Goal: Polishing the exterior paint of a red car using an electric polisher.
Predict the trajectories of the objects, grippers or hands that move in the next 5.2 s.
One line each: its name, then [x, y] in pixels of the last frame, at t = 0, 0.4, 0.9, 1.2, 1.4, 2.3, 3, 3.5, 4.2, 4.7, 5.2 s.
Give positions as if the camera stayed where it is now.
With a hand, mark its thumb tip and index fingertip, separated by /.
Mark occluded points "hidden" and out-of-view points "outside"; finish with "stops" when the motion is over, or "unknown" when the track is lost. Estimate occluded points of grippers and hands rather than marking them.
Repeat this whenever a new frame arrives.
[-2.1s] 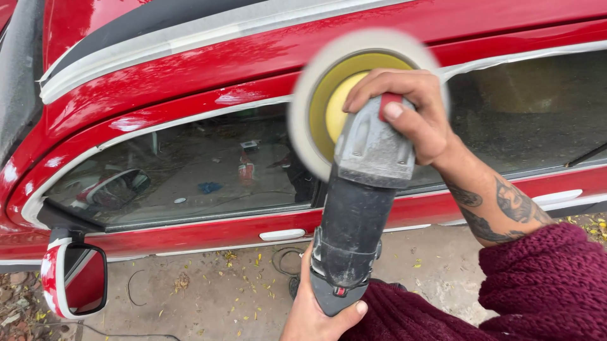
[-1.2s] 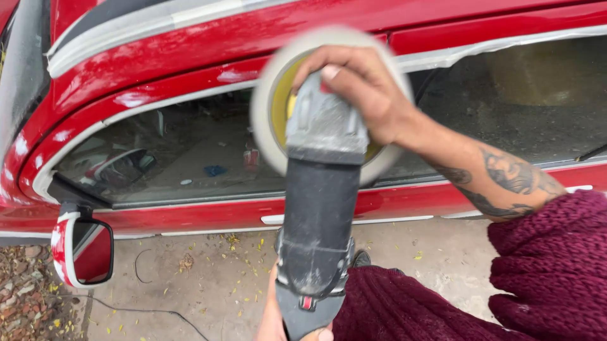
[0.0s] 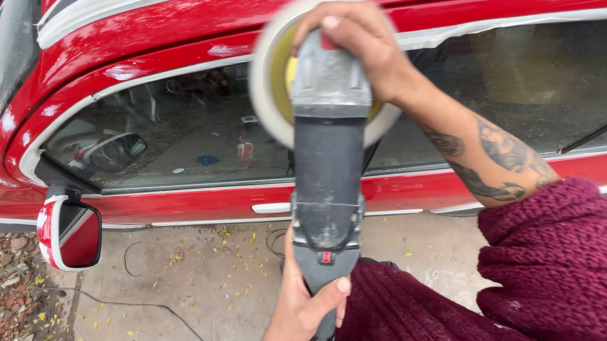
electric polisher with yellow and white pad: [330, 128] [363, 144] [266, 184] [323, 186] [377, 174] [207, 188] [342, 193] [377, 175] [265, 162] [449, 152] [269, 185]
left hand: [345, 280]/[310, 213] [352, 287]/[316, 216] [293, 305]/[265, 253] [316, 307]/[291, 240] [342, 300]/[318, 226] [255, 301]/[240, 262] [330, 306]/[305, 239] [329, 287]/[309, 215] [281, 275]/[260, 221] [378, 283]/[359, 200] [275, 292]/[257, 239]
right hand: [330, 26]/[303, 48] [386, 63]/[353, 73] [247, 129]/[231, 132] [328, 127]/[307, 128] [413, 118]/[382, 116] [172, 142]/[164, 144] [348, 142]/[326, 140] [419, 131]/[389, 118] [251, 102]/[235, 103] [533, 96]/[496, 88] [269, 127]/[251, 126]

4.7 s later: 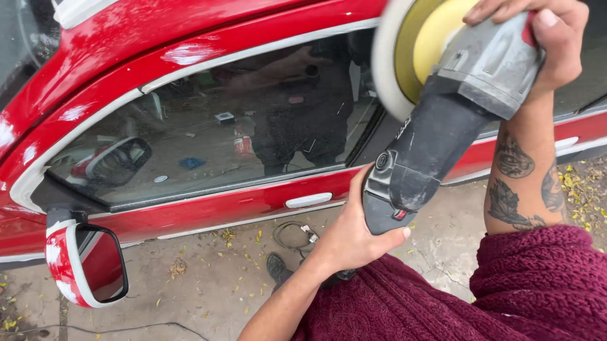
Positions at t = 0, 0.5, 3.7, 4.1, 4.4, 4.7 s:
electric polisher with yellow and white pad: [460, 95] [282, 156] [536, 61] [578, 148] [557, 110] [476, 102]
left hand: [403, 235]/[369, 162] [297, 268]/[267, 220] [408, 182]/[397, 118] [427, 205]/[431, 148] [426, 204]/[416, 144] [408, 233]/[371, 170]
right hand: [537, 26]/[498, 26] [289, 82]/[264, 88] outside/[590, 23] [590, 197]/outside outside [573, 52]/[535, 45]

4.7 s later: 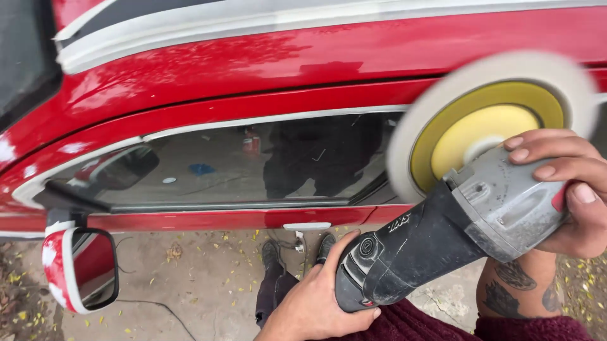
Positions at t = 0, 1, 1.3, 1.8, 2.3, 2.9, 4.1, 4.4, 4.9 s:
electric polisher with yellow and white pad: [474, 204] [130, 261] [277, 262] [373, 270] [186, 266] [263, 266] [198, 272] [248, 266] [173, 267]
left hand: [374, 315]/[355, 230] outside/[186, 285] outside/[235, 278] outside/[293, 283] outside/[206, 303] outside/[253, 300] outside/[229, 326] outside/[249, 307] [237, 340]/[244, 320]
right hand: [586, 190]/[550, 166] [56, 261]/[39, 253] [283, 256]/[269, 229] [433, 288]/[404, 247] [144, 269]/[127, 261] [247, 250]/[235, 233] [162, 224]/[156, 222] [240, 218]/[221, 209] [107, 259]/[109, 256]

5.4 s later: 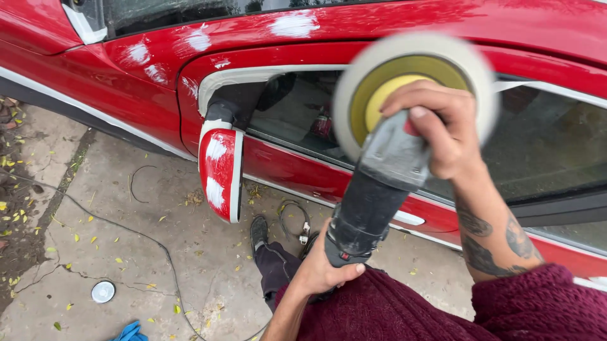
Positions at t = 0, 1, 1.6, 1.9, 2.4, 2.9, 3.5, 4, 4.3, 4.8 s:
electric polisher with yellow and white pad: [391, 161] [342, 154] [372, 206] [185, 146] [64, 85] outside outside outside outside outside
left hand: [360, 268]/[343, 222] [332, 263]/[329, 235] [292, 295]/[290, 226] [168, 259]/[139, 212] outside outside outside outside outside outside
right hand: [416, 116]/[390, 113] [349, 100]/[330, 103] [429, 200]/[399, 181] [195, 166]/[196, 137] [66, 72]/[88, 59] outside outside outside outside outside

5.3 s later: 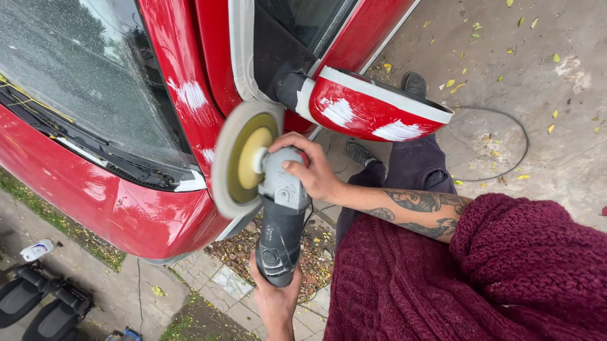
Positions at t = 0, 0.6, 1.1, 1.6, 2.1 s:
electric polisher with yellow and white pad: [273, 189] [248, 214] [284, 207] [276, 206] [301, 198]
left hand: [297, 265]/[249, 251] [296, 284]/[244, 279] [319, 277]/[272, 268] [318, 271]/[269, 268] [340, 262]/[294, 258]
right hand: [290, 168]/[276, 152] [252, 206]/[238, 188] [289, 187]/[277, 177] [283, 196]/[265, 177] [305, 176]/[290, 166]

